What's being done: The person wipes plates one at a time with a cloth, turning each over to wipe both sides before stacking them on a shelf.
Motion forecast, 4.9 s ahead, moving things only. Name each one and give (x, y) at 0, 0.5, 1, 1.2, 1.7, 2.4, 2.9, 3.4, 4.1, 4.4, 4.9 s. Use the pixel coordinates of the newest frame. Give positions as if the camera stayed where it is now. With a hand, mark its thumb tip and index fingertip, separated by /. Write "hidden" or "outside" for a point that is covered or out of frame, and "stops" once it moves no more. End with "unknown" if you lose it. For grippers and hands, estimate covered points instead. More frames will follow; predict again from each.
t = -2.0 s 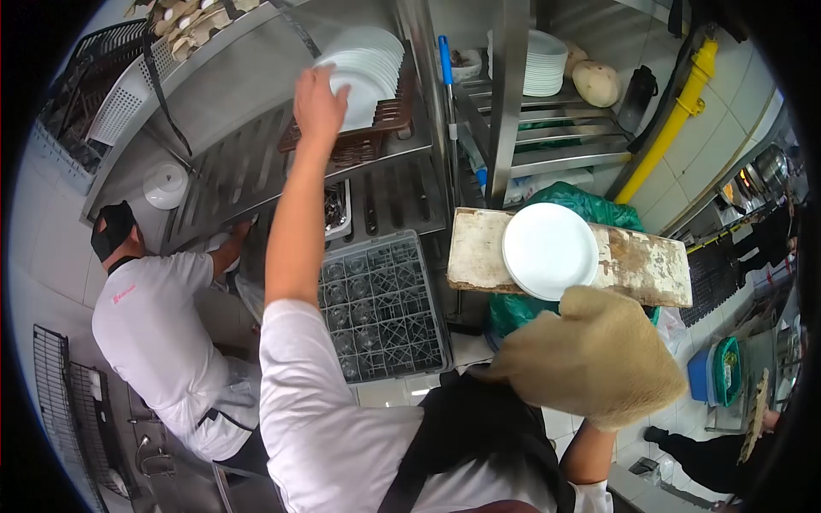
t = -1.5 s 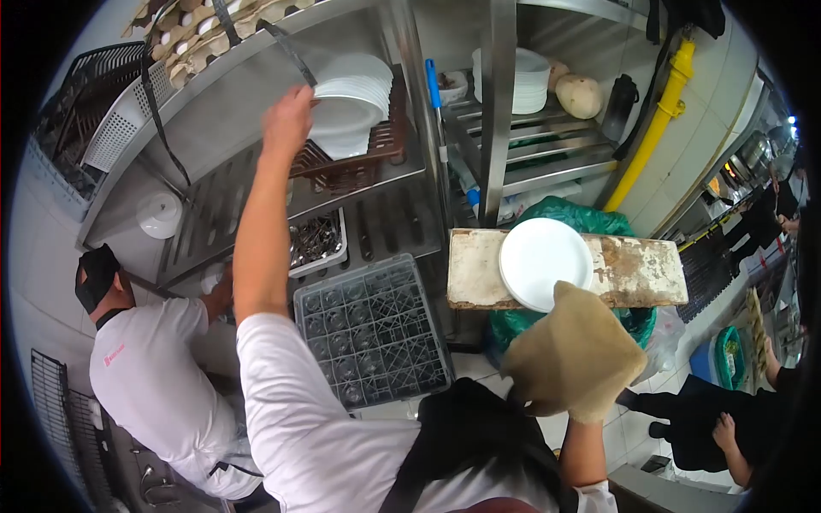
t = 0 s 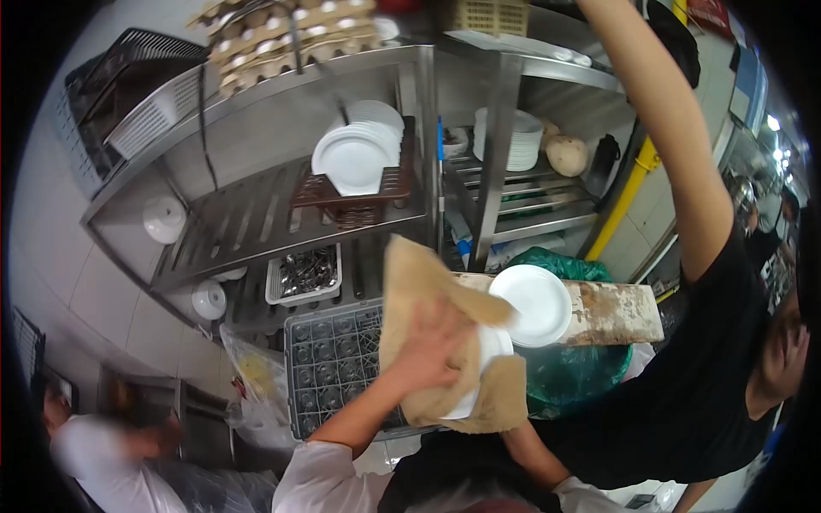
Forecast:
tan cloth: (434, 340) (414, 460) (439, 502) (456, 482) (486, 474) (488, 408) (515, 396) (573, 356) (544, 406) (554, 388) (539, 370)
white plate: (462, 363) (424, 462) outside (478, 507) (494, 451) (491, 394) (554, 337) (567, 319) (583, 329) (546, 329) (531, 321)
left hand: (455, 374)/(467, 322) (408, 454)/(400, 411) (450, 501)/(474, 473) outside/(504, 505) (481, 483)/(503, 456) (515, 392)/(533, 377) (493, 349)/(497, 334) (499, 330)/(496, 318) (550, 342)/(534, 324) (483, 333)/(482, 333) (470, 352)/(468, 347)
right hand: (470, 390)/(483, 365) (441, 457)/(446, 447) (475, 507)/(485, 492) (489, 500)/(498, 488) (495, 474)/(516, 457) (528, 400)/(530, 388) (556, 366)/(561, 361) (560, 333)/(565, 324) (563, 342)/(563, 334) (565, 374)/(566, 368) (557, 284)/(559, 279)

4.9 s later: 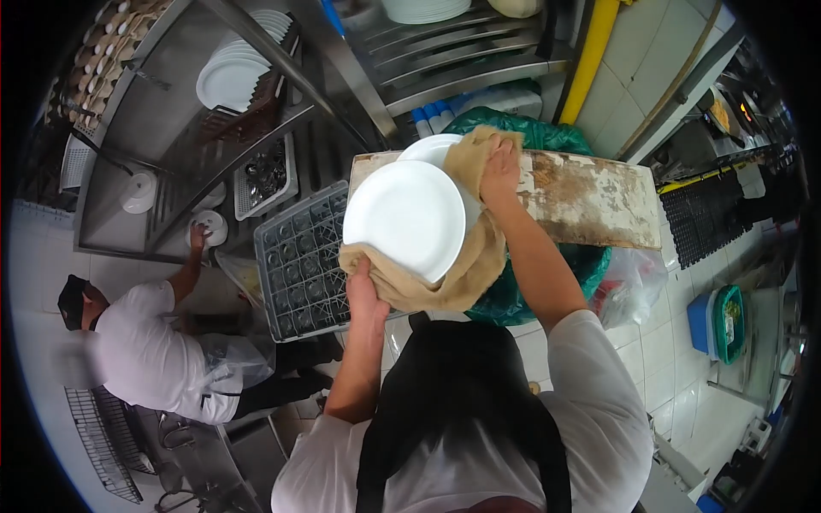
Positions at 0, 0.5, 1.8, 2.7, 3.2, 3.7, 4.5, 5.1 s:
tan cloth: (462, 272) (466, 282) (358, 260) (343, 300) (335, 269) (359, 311) (334, 326) (316, 336)
white plate: (404, 222) (409, 212) (452, 182) stops
white plate: (231, 83) (231, 83) (231, 83) (236, 84) (185, 175) (301, 279) (299, 293) (296, 299)
left hand: (361, 253)/(368, 245) (366, 222)/(371, 219) (271, 310)/(286, 316) (216, 73)/(210, 66) (151, 191)/(151, 197) (309, 335)/(327, 310) (299, 322)/(282, 290) (283, 275)/(256, 245)
right hand: (496, 156)/(501, 149) (567, 239)/(528, 233) (386, 202)/(371, 198) (345, 295)/(368, 285) (311, 273)/(318, 259) (328, 310)/(332, 297) (326, 322)/(333, 312) (321, 341)/(323, 317)

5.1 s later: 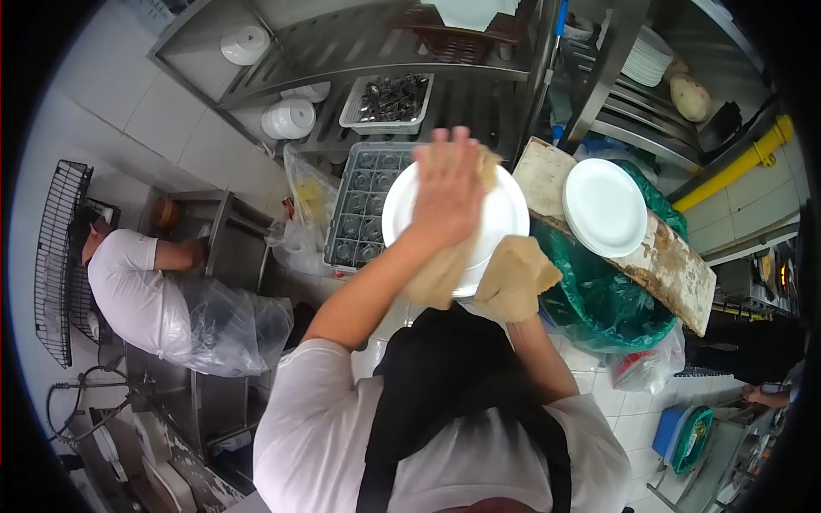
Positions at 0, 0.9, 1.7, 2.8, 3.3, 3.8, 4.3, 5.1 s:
tan cloth: (481, 276) (535, 265) (540, 299) (550, 278) (530, 284) (514, 313) (562, 305) (623, 277)
white plate: (455, 228) (531, 238) (528, 211) (560, 177) (516, 233) (543, 232) (575, 212) (608, 204)
left hand: (484, 197)/(475, 151) (501, 261)/(526, 226) (488, 196)/(489, 185) (494, 191)/(479, 161) (507, 208)/(502, 182) (519, 222)/(521, 208) (550, 190)/(552, 186) (500, 110)/(496, 96)
right hand: (472, 284)/(492, 260) (544, 288)/(556, 272) (539, 275)/(569, 251) (551, 237)/(562, 231) (549, 240)/(550, 238) (587, 258)/(589, 257) (574, 311)/(588, 308) (616, 270)/(619, 238)

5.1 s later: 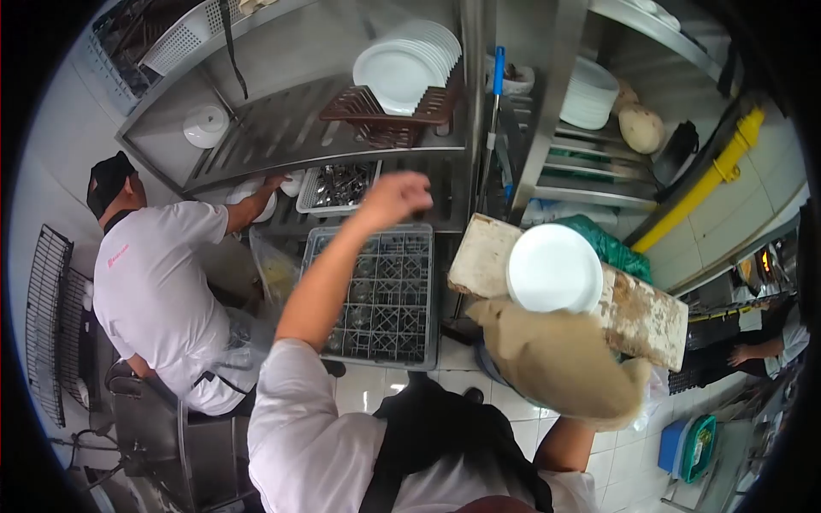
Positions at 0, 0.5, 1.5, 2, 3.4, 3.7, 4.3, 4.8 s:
tan cloth: (562, 362) (484, 308) (537, 375) (511, 399) (414, 314) (466, 340) (464, 364) (458, 378)
white plate: (393, 78) (398, 79) (474, 318) (495, 336) (422, 332) (447, 346) (462, 318) (454, 308)
left hand: (428, 204)/(424, 188) (392, 54)/(389, 39) (428, 381)/(432, 363) (358, 314)/(359, 289) (437, 362)/(456, 326) (441, 362)/(468, 326) (420, 344)/(409, 308) (398, 328)/(407, 302)
right hand: (555, 354)/(556, 323) (488, 307)/(499, 267) (513, 361)/(524, 340) (500, 376)/(525, 355) (450, 375)/(464, 365) (501, 357)/(511, 347) (505, 347)/(515, 342) (481, 346)/(498, 335)

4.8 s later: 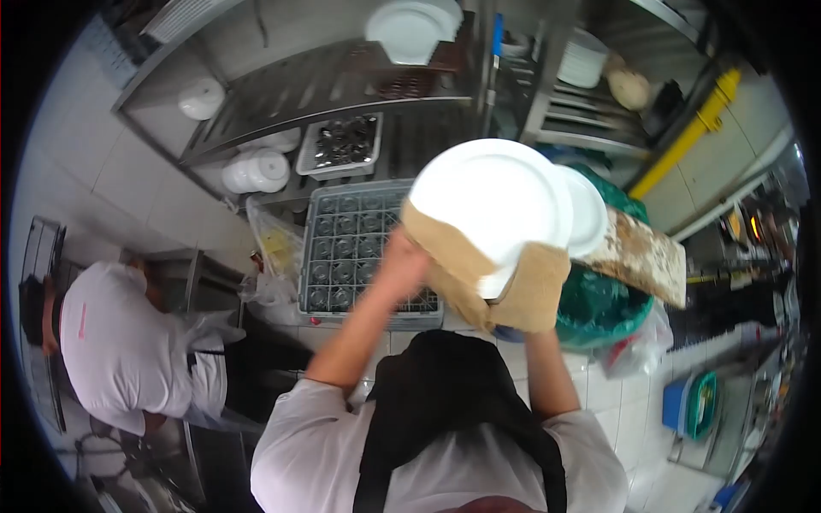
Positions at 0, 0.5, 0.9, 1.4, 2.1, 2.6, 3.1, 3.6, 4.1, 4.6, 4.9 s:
tan cloth: (494, 292) (521, 268) (481, 270) (475, 272) (527, 295) (557, 296) (535, 261) (509, 258) (528, 242) (534, 290) (530, 310)
white plate: (489, 215) (467, 213) (453, 191) (431, 245) (536, 236) (574, 208) stops
white plate: (404, 32) (404, 32) (404, 32) (404, 32) (404, 32) (404, 32) (404, 32) (409, 38) (409, 40) (443, 236) (510, 207)
left hand: (431, 246)/(438, 221) (395, 225)/(396, 201) (380, 218)/(381, 188) (440, 236)/(438, 214) (489, 229)/(492, 226) (508, 205)/(506, 207) (422, 78)/(417, 62) (395, 12)/outside (362, 11)/(361, 5) (443, 258)/(441, 254) (394, 332)/(394, 327)
right hand: (513, 259)/(527, 247) (526, 228)/(539, 213) (493, 236)/(503, 226) (487, 241)/(491, 231) (562, 282)/(572, 271) (591, 303)/(596, 283) (522, 253)/(528, 227) (490, 232)/(491, 207) (506, 233)/(507, 222) (506, 286)/(518, 278) (561, 277)/(573, 273)

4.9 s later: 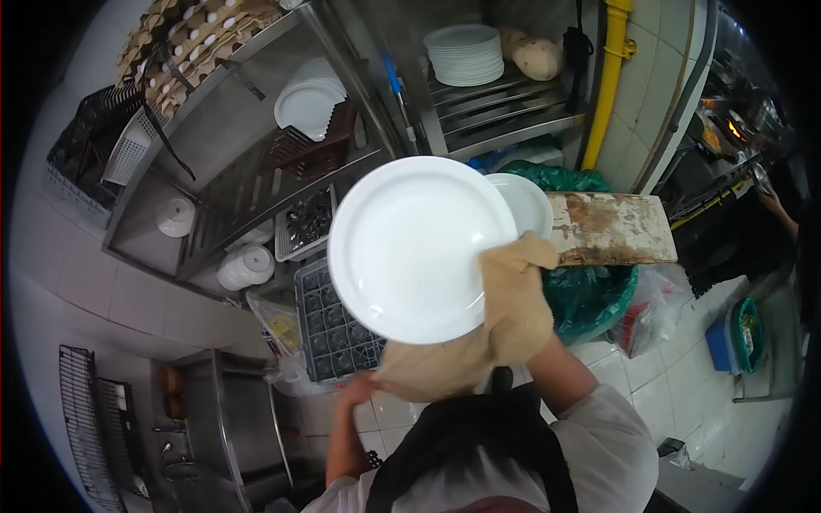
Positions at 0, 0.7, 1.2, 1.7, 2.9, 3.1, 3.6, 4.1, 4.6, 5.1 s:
tan cloth: (488, 333) (391, 312) (428, 326) (402, 309) (427, 326) (447, 304) (431, 319) (452, 340) (491, 319) (554, 286)
white plate: (422, 250) (381, 301) (408, 278) (409, 297) (404, 251) (385, 248) (414, 280) (437, 285) (467, 234) (499, 213)
left hand: (381, 383)/(383, 378) (381, 309)/(380, 248) (423, 334)/(431, 281) (400, 252)/(412, 237) (358, 289)/(361, 275) (326, 275)/(329, 263) (398, 289)/(395, 270) (397, 302)/(401, 285) (429, 227)/(434, 217) (418, 289)/(426, 266)
right hand: (481, 303)/(494, 294) (416, 324)/(423, 296) (442, 312)/(453, 286) (457, 300)/(460, 286) (443, 307)/(449, 287) (456, 271)/(462, 260) (443, 267)/(447, 260) (483, 284)/(493, 271) (496, 318)/(524, 307) (553, 266)/(571, 255)

